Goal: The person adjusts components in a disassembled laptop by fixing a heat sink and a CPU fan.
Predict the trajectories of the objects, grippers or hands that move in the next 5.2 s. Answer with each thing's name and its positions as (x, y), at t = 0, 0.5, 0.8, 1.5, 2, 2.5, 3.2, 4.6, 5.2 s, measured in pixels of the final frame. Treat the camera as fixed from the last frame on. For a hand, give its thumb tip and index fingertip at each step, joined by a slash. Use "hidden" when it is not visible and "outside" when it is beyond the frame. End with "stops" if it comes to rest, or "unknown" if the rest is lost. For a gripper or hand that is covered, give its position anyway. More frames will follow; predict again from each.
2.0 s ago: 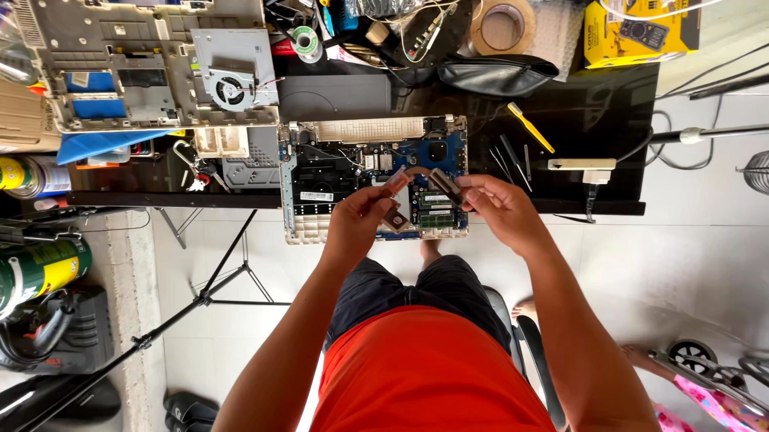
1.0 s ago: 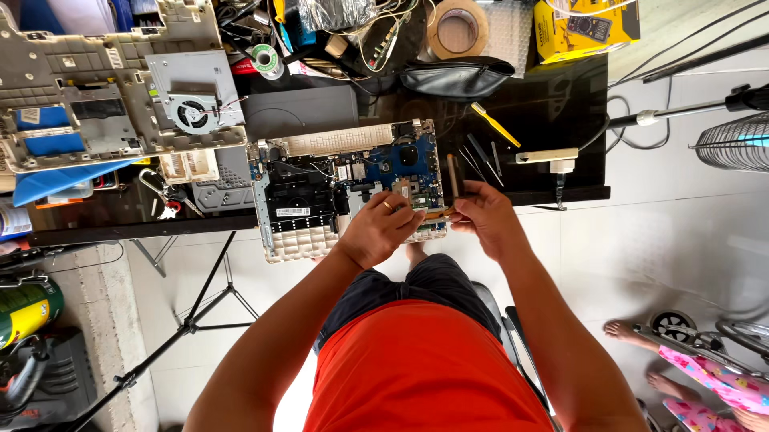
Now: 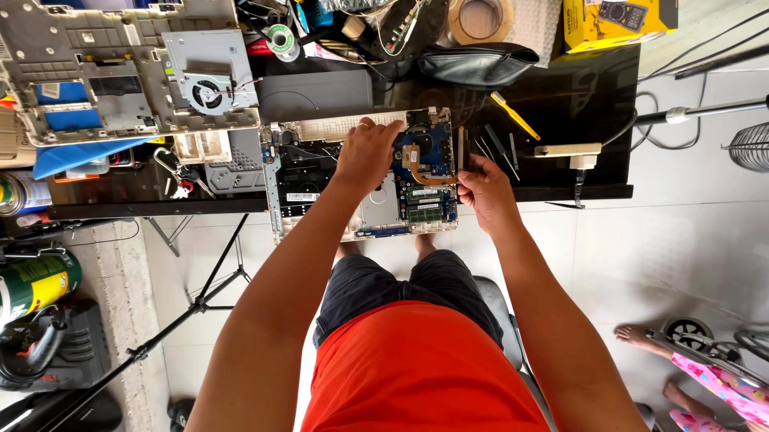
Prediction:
copper heat sink with curved pipe: (434, 181) (423, 180) (421, 176) (419, 176) (417, 175) (419, 176) (448, 173) (419, 176) (418, 178)
left hand: (390, 148)/(400, 125) (394, 146)/(399, 141) (390, 139)/(400, 141) (392, 170)/(397, 142) (388, 167)/(396, 136) (389, 166)/(397, 135) (373, 146)/(397, 131) (392, 166)/(391, 143) (392, 168)/(391, 145)
right hand: (458, 174)/(465, 158) (449, 173)/(455, 156) (447, 169)/(452, 152) (443, 167)/(453, 149) (443, 167)/(452, 147) (446, 167)/(455, 147) (472, 165)/(481, 144) (445, 164)/(454, 149) (438, 165)/(452, 152)

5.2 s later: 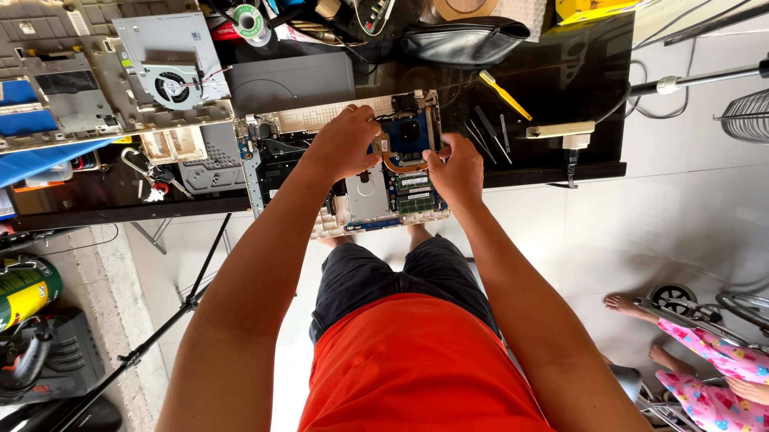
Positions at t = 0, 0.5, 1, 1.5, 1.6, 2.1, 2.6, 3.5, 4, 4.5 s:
left hand: (380, 160)/(377, 135) (380, 159)/(378, 136) (380, 160)/(377, 136) (381, 157)/(378, 134) (382, 156)/(378, 133) (383, 154)/(379, 133) (382, 154)/(378, 132) (379, 154)/(378, 135) (390, 169)/(400, 158) (403, 184)/(417, 172)
right hand: (427, 153)/(442, 139) (431, 153)/(443, 141) (431, 150)/(442, 138) (434, 148)/(443, 136) (435, 146)/(443, 133) (432, 146)/(444, 134) (433, 149)/(444, 136) (431, 149)/(444, 133) (507, 142)/(502, 134) (486, 125)/(491, 106)

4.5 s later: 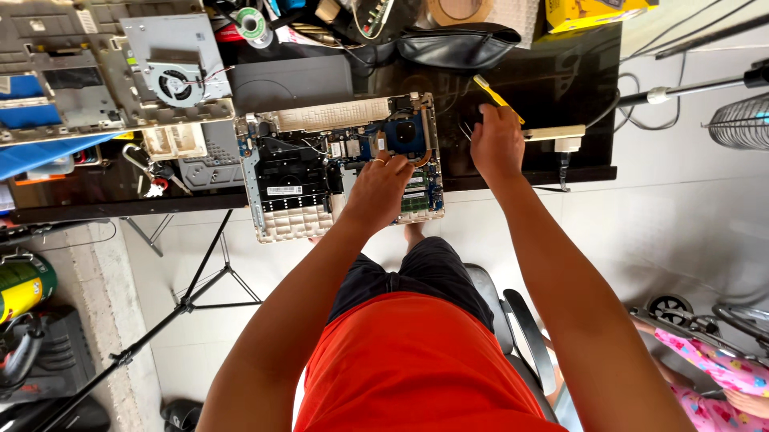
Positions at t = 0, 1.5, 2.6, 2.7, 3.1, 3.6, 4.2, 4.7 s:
small black screwdriver: hidden (429, 151) (426, 152) (425, 150) (425, 149) (423, 149) (400, 155) (397, 158)
left hand: (397, 184)/(411, 172) (401, 179)/(420, 155) (396, 189)/(412, 174) (395, 190)/(412, 175) (393, 188)/(412, 172) (389, 191)/(412, 176) (379, 179)/(400, 152) (382, 179)/(402, 153)
right hand: (479, 128)/(483, 110) (431, 151)/(417, 133) (428, 153)/(420, 132) (423, 153)/(418, 129) (428, 150)/(418, 130) (428, 152)/(417, 130) (409, 156)/(391, 136) (399, 160)/(390, 140)

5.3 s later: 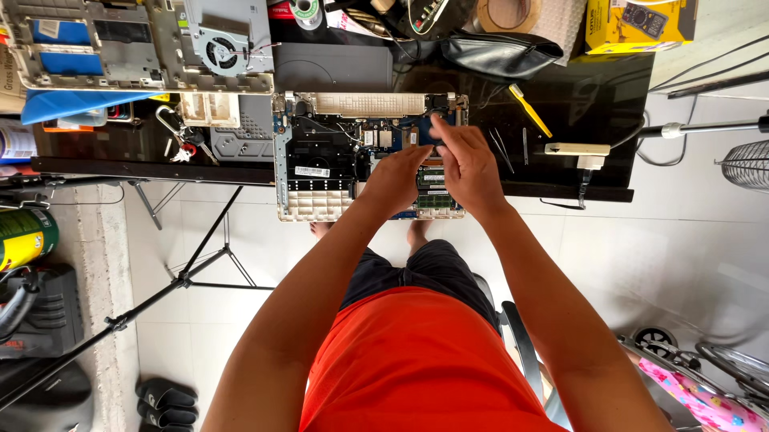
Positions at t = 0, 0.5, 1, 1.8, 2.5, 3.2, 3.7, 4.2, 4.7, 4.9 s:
small black screwdriver: (436, 143) (434, 147) (433, 146) (442, 151) (429, 159) (434, 158) hidden hidden hidden hidden
left hand: (409, 173)/(433, 145) (405, 175)/(431, 145) (405, 175)/(434, 146) (406, 179)/(437, 156) (408, 178)/(434, 155) (430, 167)/(428, 164) (425, 172)/(436, 169) (425, 168)/(436, 169) (421, 168)/(432, 165) (439, 163)/(451, 156)
right hand: (442, 143)/(430, 117) (435, 151)/(428, 124) (431, 150)/(430, 118) (443, 160)/(438, 131) (433, 164)/(427, 143) (431, 164)/(431, 136) (430, 166)/(427, 146) (431, 169)/(426, 149) (432, 168)/(418, 145) (455, 158)/(454, 130)

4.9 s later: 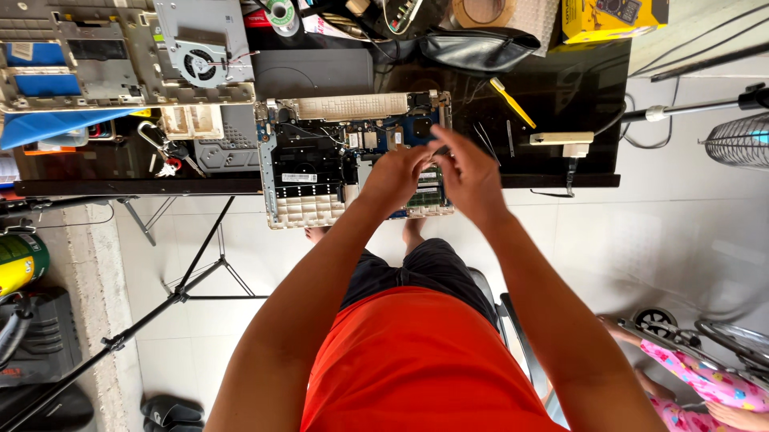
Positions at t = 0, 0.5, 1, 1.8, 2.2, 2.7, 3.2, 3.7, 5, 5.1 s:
small black screwdriver: hidden (457, 157) hidden hidden (450, 156) (448, 155) (450, 152) (418, 122) (385, 121) (385, 121)
left hand: (423, 162)/(435, 154) (438, 161)/(449, 154) (437, 165)/(446, 156) (419, 175)/(444, 156) (421, 172)/(443, 159) (419, 175)/(444, 156) (421, 172)/(445, 149) (373, 134)/(397, 110) (375, 129)/(391, 126) (373, 128)/(391, 125)
right hand: (437, 156)/(433, 128) (458, 160)/(453, 136) (448, 162)/(440, 141) (447, 162)/(438, 143) (447, 162)/(445, 135) (449, 162)/(447, 135) (453, 159)/(449, 128) (418, 129)/(418, 105) (389, 118)/(371, 94) (387, 119)/(376, 98)

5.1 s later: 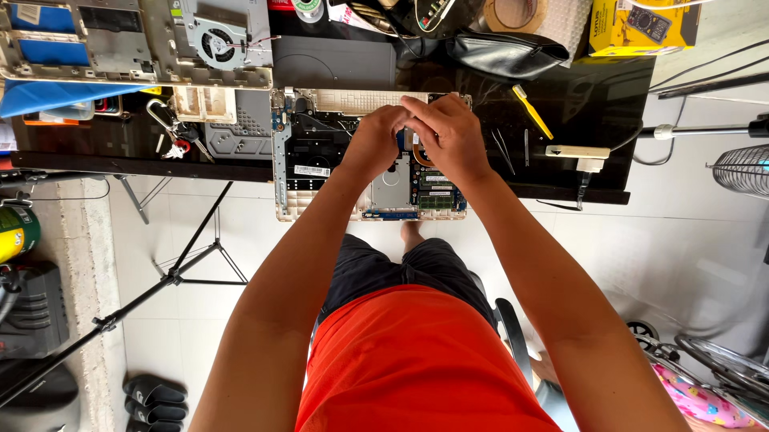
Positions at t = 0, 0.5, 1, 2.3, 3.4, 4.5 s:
small black screwdriver: (410, 119) (410, 118) (409, 117) (412, 116) (439, 134) (432, 143)
left hand: (392, 124)/(411, 123) (392, 129)/(418, 116) (391, 127)/(410, 119) (392, 133)/(410, 118) (409, 151)/(437, 130) (410, 155)/(434, 136)
right hand: (412, 118)/(404, 95) (414, 119)/(403, 97) (410, 117)/(399, 91) (414, 116)/(406, 94) (445, 141)/(437, 116) (434, 146)/(431, 121)

